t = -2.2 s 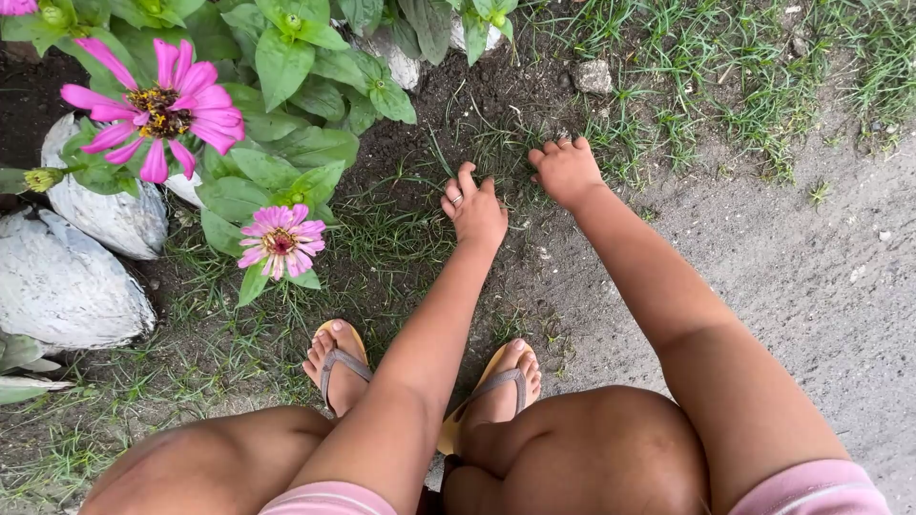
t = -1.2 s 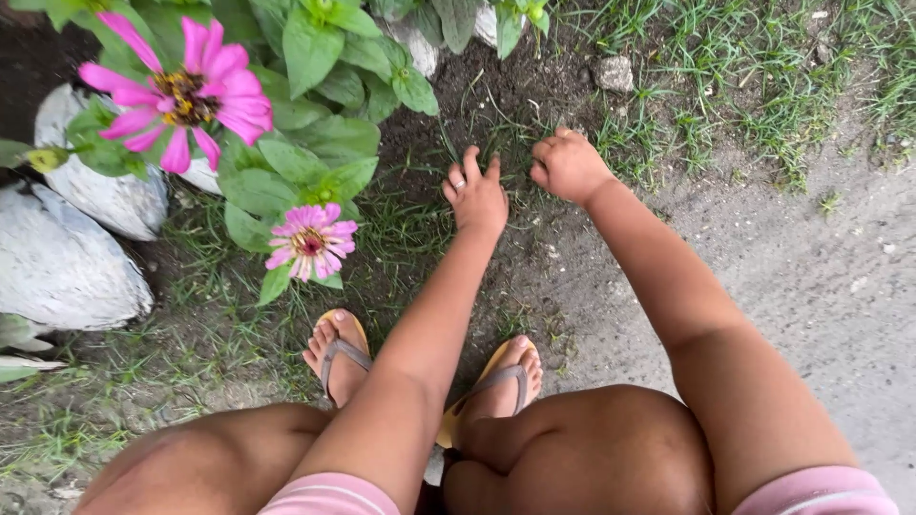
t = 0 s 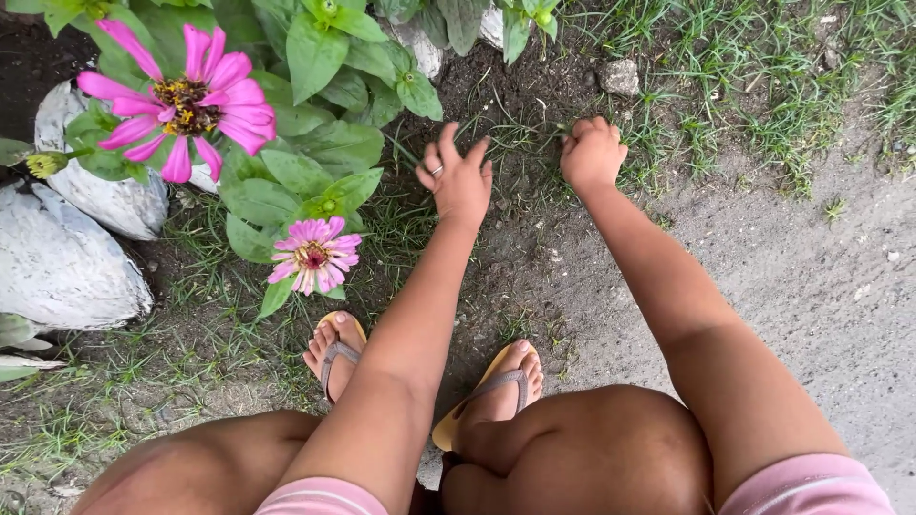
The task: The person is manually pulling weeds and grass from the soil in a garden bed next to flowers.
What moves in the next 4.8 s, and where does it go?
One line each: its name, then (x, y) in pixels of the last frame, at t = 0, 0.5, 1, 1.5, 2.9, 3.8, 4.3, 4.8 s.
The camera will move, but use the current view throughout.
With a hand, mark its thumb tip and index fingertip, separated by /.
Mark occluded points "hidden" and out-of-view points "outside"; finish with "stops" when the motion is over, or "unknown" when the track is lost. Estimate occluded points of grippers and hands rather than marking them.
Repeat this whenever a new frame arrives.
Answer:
bunch of thin green grass weeds: (501, 137) (514, 138) (509, 139) (493, 128) (457, 144) stops
left hand: (486, 162)/(487, 142) (505, 161)/(502, 148) (501, 156)/(495, 161) (486, 140)/(479, 126) (544, 174)/(542, 173) (545, 177)/(551, 165) (548, 172)/(545, 171) (545, 163)/(539, 162)
right hand: (566, 139)/(574, 142) (570, 141)/(582, 124) (550, 187)/(553, 160) (553, 182)/(565, 165) (561, 187)/(568, 182) (557, 194)/(577, 178) (550, 180)/(555, 180) (590, 128)/(599, 127)

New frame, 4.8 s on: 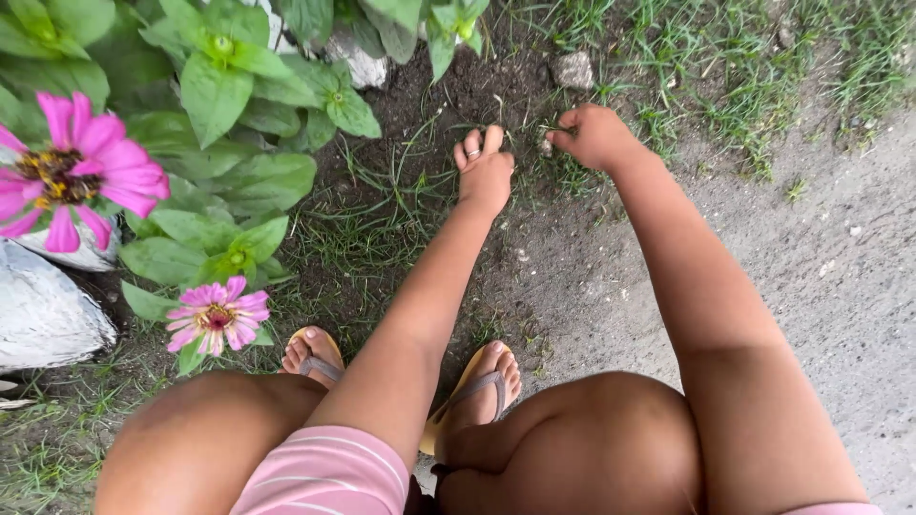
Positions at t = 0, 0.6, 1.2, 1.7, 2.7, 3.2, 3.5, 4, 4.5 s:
left hand: (512, 172)/(506, 172) (420, 211)/(413, 209) (410, 231)/(402, 219) (445, 223)/(453, 209) (441, 232)/(446, 215) (471, 222)/(480, 204) (482, 226)/(480, 205) (457, 216)/(467, 188) (463, 217)/(457, 178)
right hand: (552, 137)/(563, 134) (434, 142)/(445, 141) (477, 194)/(478, 186) (498, 234)/(511, 227) (514, 199)/(525, 173) (503, 187)/(523, 186) (504, 188)/(510, 195) (480, 206)/(494, 204) (508, 181)/(523, 175)

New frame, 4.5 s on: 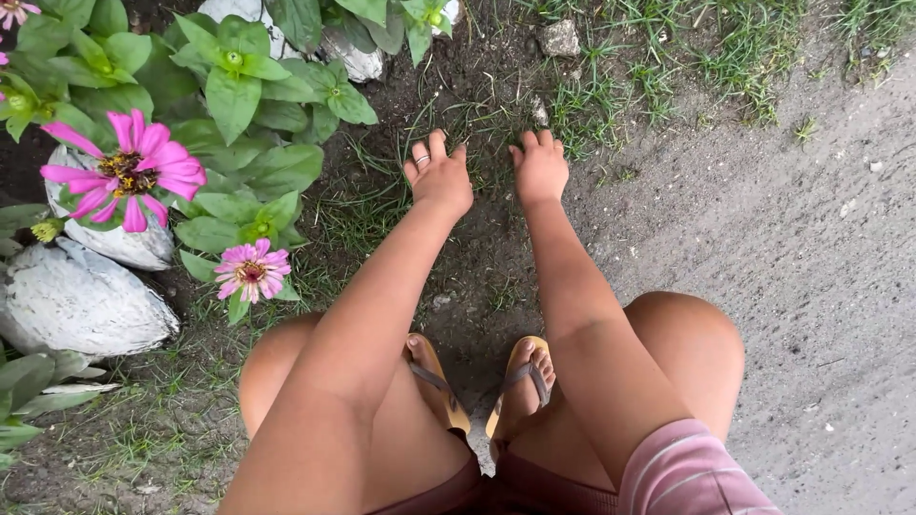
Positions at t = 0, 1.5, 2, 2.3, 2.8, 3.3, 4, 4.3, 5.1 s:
left hand: (468, 187)/(459, 151) (504, 186)/(495, 155) (483, 179)/(482, 153) (481, 165)/(482, 144) (509, 161)/(506, 124) (498, 152)/(494, 132) (483, 162)/(486, 164) (481, 156)/(486, 156) (496, 175)/(482, 153)
right hand: (511, 150)/(524, 142) (552, 110)/(570, 111) (506, 154)/(516, 162) (551, 143)/(566, 151) (539, 137)/(552, 130) (582, 140)/(590, 132) (567, 171)/(576, 175) (548, 148)/(551, 135) (513, 122)/(542, 87)

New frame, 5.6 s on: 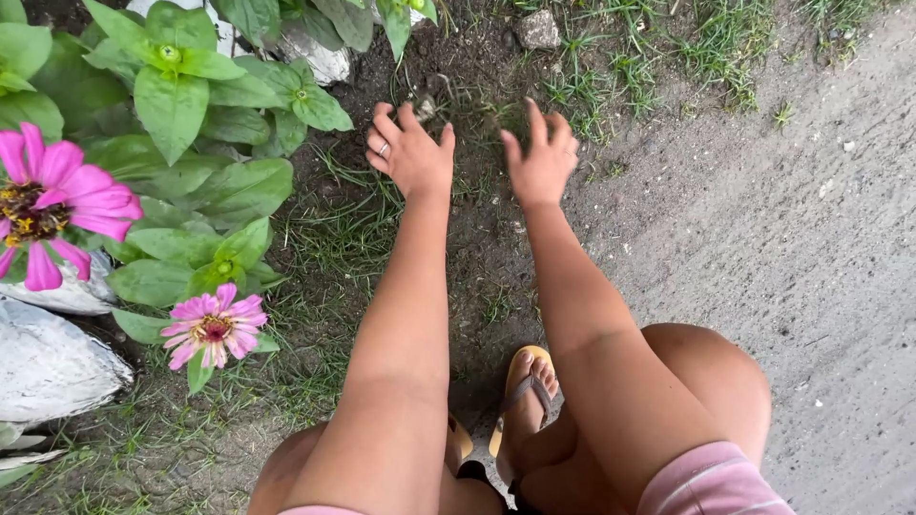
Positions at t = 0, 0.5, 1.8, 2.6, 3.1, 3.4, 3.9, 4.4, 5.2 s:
left hand: (449, 133)/(411, 113) (435, 155)/(400, 151) (438, 170)/(408, 162) (433, 165)/(406, 156) (432, 163)/(407, 159) (434, 166)/(408, 159) (445, 168)/(427, 149) (418, 173)/(389, 149) (421, 178)/(406, 153)
right hand: (506, 135)/(531, 107) (544, 143)/(565, 152) (558, 147)/(566, 157) (540, 135)/(569, 138) (533, 164)/(540, 168) (507, 163)/(523, 161) (565, 129)/(578, 116) (515, 128)/(527, 130) (440, 131)/(461, 85)

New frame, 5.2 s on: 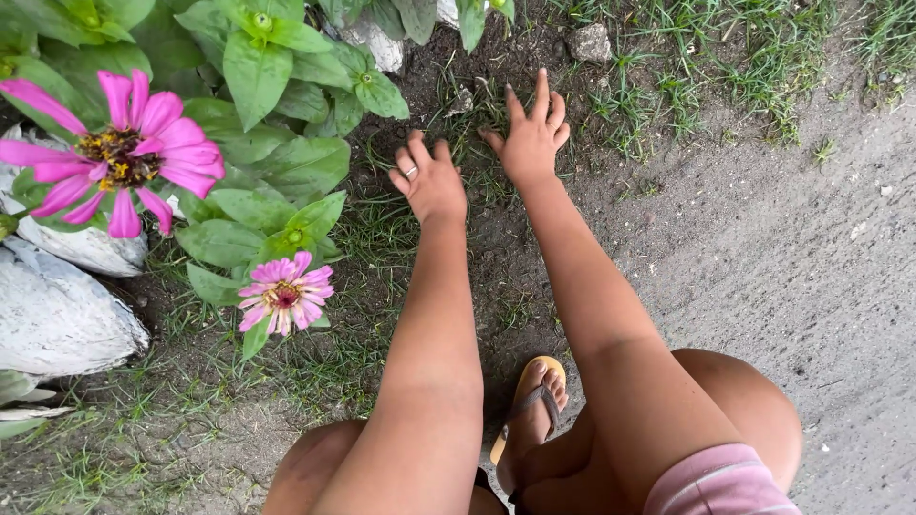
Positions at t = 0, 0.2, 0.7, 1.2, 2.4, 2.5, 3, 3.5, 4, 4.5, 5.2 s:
left hand: (456, 175)/(445, 149) (413, 172)/(389, 134) (393, 197)/(390, 189) (378, 204)/(377, 195) (393, 251)/(382, 207) (385, 238)/(367, 192) (344, 219)/(337, 227) (399, 247)/(401, 222) (425, 276)/(430, 260) (409, 233)/(406, 230) (433, 270)/(426, 261)
right hand: (481, 131)/(508, 88) (459, 144)/(471, 114) (427, 207)/(414, 184) (423, 227)/(416, 206) (426, 237)/(414, 199) (439, 220)/(437, 190) (479, 195)/(488, 190) (453, 254)/(457, 231) (452, 260)/(458, 237) (444, 255)/(453, 250) (466, 210)/(475, 208)

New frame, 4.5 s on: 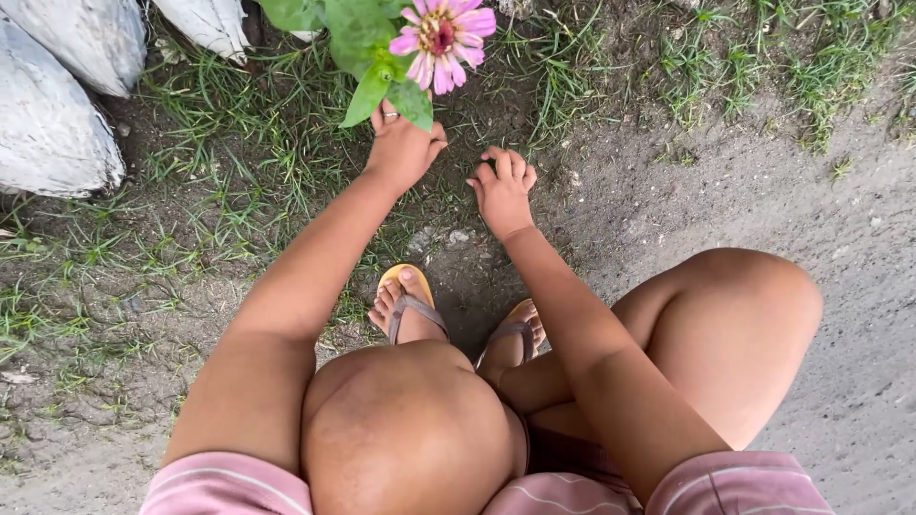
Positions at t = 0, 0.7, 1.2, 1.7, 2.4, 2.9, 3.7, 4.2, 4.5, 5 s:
left hand: (442, 146)/(439, 141) (452, 195)/(445, 184) (428, 157)/(413, 163) (438, 201)/(433, 200) (418, 177)/(399, 164) (441, 204)/(436, 192) (441, 200)/(439, 198) (441, 199)/(440, 198) (441, 198)/(440, 197) (388, 165)/(377, 160)
right hand: (469, 180)/(480, 177) (509, 135)/(518, 136) (453, 206)/(470, 194) (476, 194)/(485, 192) (450, 187)/(455, 183) (438, 218)/(450, 207) (446, 218)/(458, 210) (485, 188)/(497, 187) (458, 201)/(470, 199) (449, 191)/(461, 195)

